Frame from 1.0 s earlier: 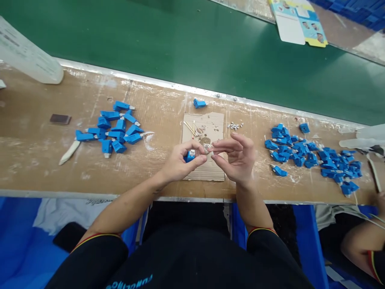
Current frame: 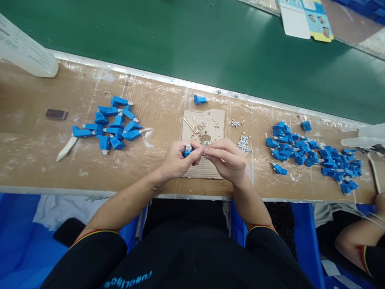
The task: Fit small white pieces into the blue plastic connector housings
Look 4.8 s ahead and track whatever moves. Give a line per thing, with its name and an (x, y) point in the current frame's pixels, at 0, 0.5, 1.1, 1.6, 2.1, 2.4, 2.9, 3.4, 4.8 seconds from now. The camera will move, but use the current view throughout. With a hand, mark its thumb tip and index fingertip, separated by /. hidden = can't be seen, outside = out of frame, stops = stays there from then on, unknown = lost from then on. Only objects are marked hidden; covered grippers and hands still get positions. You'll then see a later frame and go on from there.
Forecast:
blue plastic connector housing: (188, 151) (182, 145) (174, 137) (186, 137) (203, 153) (198, 150) (191, 152) (191, 151) (198, 155)
small white piece: (203, 152) (217, 144) (210, 145) (221, 143) (214, 148) (212, 148) (198, 151) hidden hidden
left hand: (211, 150)/(200, 159) (190, 131)/(189, 135) (174, 132)/(173, 128) (189, 140)/(191, 129) (205, 154)/(208, 145) (207, 153)/(201, 144) (196, 148)/(195, 149) (191, 146)/(195, 149) (204, 155)/(199, 153)
right hand: (204, 155)/(198, 155) (215, 146)/(211, 145) (210, 146)/(208, 146) (219, 144)/(217, 144) (214, 151)/(212, 150) (212, 151)/(211, 149) (199, 151)/(196, 153) (196, 150)/(192, 152) (198, 159)/(193, 148)

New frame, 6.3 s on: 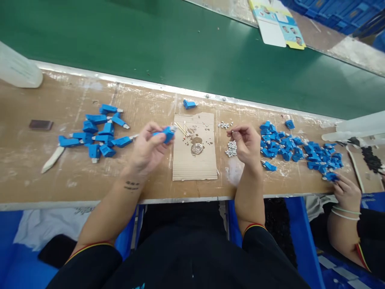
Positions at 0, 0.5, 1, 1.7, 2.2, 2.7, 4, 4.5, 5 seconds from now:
blue plastic connector housing: (165, 134) (182, 150) (178, 150) (170, 152) (164, 146) (161, 140) (187, 156) (187, 156) (189, 161)
small white piece: (232, 132) (198, 151) (199, 148) (192, 152) (201, 146) (200, 146) (195, 152) (195, 152) hidden
left hand: (168, 133)/(158, 132) (189, 149)/(182, 142) (187, 142)/(188, 140) (195, 149)/(191, 158) (173, 135)/(170, 139) (165, 135)/(162, 137) (192, 153)/(192, 150) (193, 155)/(187, 155) (195, 159)/(191, 160)
right hand: (231, 132)/(228, 132) (196, 152)/(197, 152) (198, 148)/(194, 149) (191, 154)/(187, 151) (202, 145)/(198, 146) (201, 147)/(198, 148) (196, 153)/(192, 151) (194, 154)/(193, 157) (194, 161)/(188, 152)

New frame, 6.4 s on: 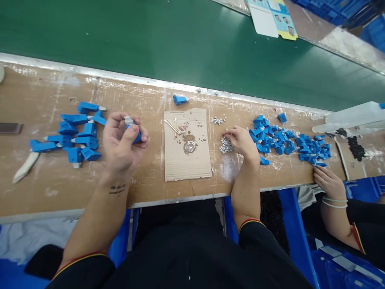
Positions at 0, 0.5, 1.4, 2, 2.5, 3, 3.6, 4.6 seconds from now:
blue plastic connector housing: (135, 132) (137, 136) (159, 153) (158, 155) (149, 139) (146, 139) (169, 150) (168, 149)
small white piece: hidden (229, 131) (182, 151) (182, 150) (192, 143) (193, 144) (192, 143) (185, 145)
left hand: (141, 124)/(128, 120) (147, 129)/(134, 124) (188, 150)/(182, 152) (183, 147)/(181, 151) (157, 133)/(153, 129) (162, 128)/(147, 129) (186, 154)/(181, 137) (188, 159)/(177, 145)
right hand: (226, 135)/(220, 137) (227, 131)/(225, 133) (183, 151)/(178, 151) (186, 148)/(180, 149) (194, 143)/(192, 145) (195, 144)/(191, 145) (192, 144)/(190, 144) (185, 148)/(182, 147)

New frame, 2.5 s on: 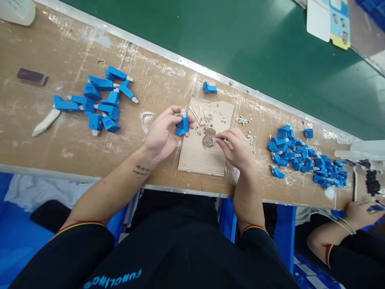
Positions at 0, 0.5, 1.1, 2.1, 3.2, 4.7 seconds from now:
blue plastic connector housing: (183, 124) (179, 124) (209, 142) (207, 141) (214, 145) hidden
blue plastic connector housing: (128, 92) (128, 92) (128, 92) (128, 92) (128, 92) (194, 144)
small white piece: (214, 138) (214, 139) (223, 139) (212, 139) hidden hidden
left hand: (185, 119)/(182, 114) (192, 115)/(175, 112) (215, 149)/(209, 129) (217, 155)/(203, 137) (216, 151)/(197, 142) (214, 145)/(208, 148)
right hand: (217, 138)/(213, 139) (216, 139)/(212, 139) (224, 141)/(220, 139) (212, 142)/(209, 141) (216, 147)/(218, 137) (235, 137)/(234, 139)

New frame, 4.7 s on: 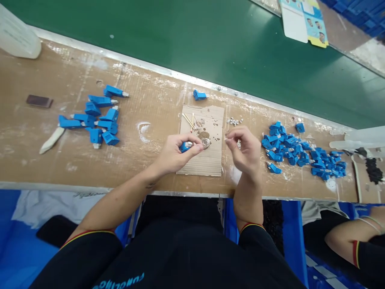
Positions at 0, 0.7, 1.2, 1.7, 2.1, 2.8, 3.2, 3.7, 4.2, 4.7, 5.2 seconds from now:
blue plastic connector housing: (186, 147) (186, 146) (188, 149) (171, 131) (172, 132) (203, 152) (203, 152) (202, 153) (198, 152) (198, 157) (261, 128)
small white piece: (226, 139) (200, 148) (200, 147) (209, 141) (208, 142) (215, 147) (209, 147) (207, 148) hidden hidden hidden
left hand: (206, 146)/(201, 150) (210, 147)/(198, 152) (209, 147)/(197, 151) (172, 119)/(172, 125) (172, 120)/(172, 125) (205, 149)/(204, 141) (206, 149)/(204, 142) (206, 148)/(205, 142) (207, 157)/(200, 146) (207, 158)/(186, 151) (134, 90)/(123, 83)
right hand: (225, 138)/(225, 140) (201, 148)/(196, 146) (201, 148)/(197, 147) (210, 141)/(207, 142) (208, 141)/(206, 142) (215, 149)/(212, 145) (209, 149)/(207, 146) (207, 149)/(203, 147) (203, 151)/(200, 154) (199, 162)/(197, 153) (258, 127)/(260, 124)

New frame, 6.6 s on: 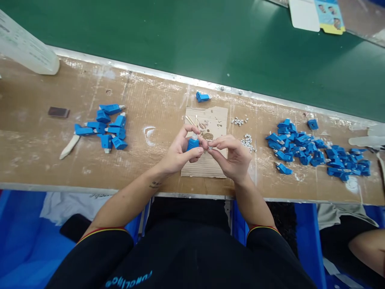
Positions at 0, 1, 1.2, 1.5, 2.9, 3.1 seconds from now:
blue plastic connector housing: (192, 144) (192, 147) (192, 147) (191, 146) (192, 139) (202, 149)
small white piece: (209, 148) (206, 151) (205, 150) (204, 150) (222, 144) (222, 146)
left hand: (206, 150)/(196, 134) (208, 149)/(197, 140) (209, 150)/(196, 140) (209, 149)/(196, 139) (197, 141)/(197, 125) (205, 149)/(208, 136)
right hand: (208, 150)/(213, 151) (204, 152)/(202, 152) (204, 154)/(201, 151) (204, 153)/(199, 151) (218, 144)/(219, 143) (219, 149)/(219, 146)

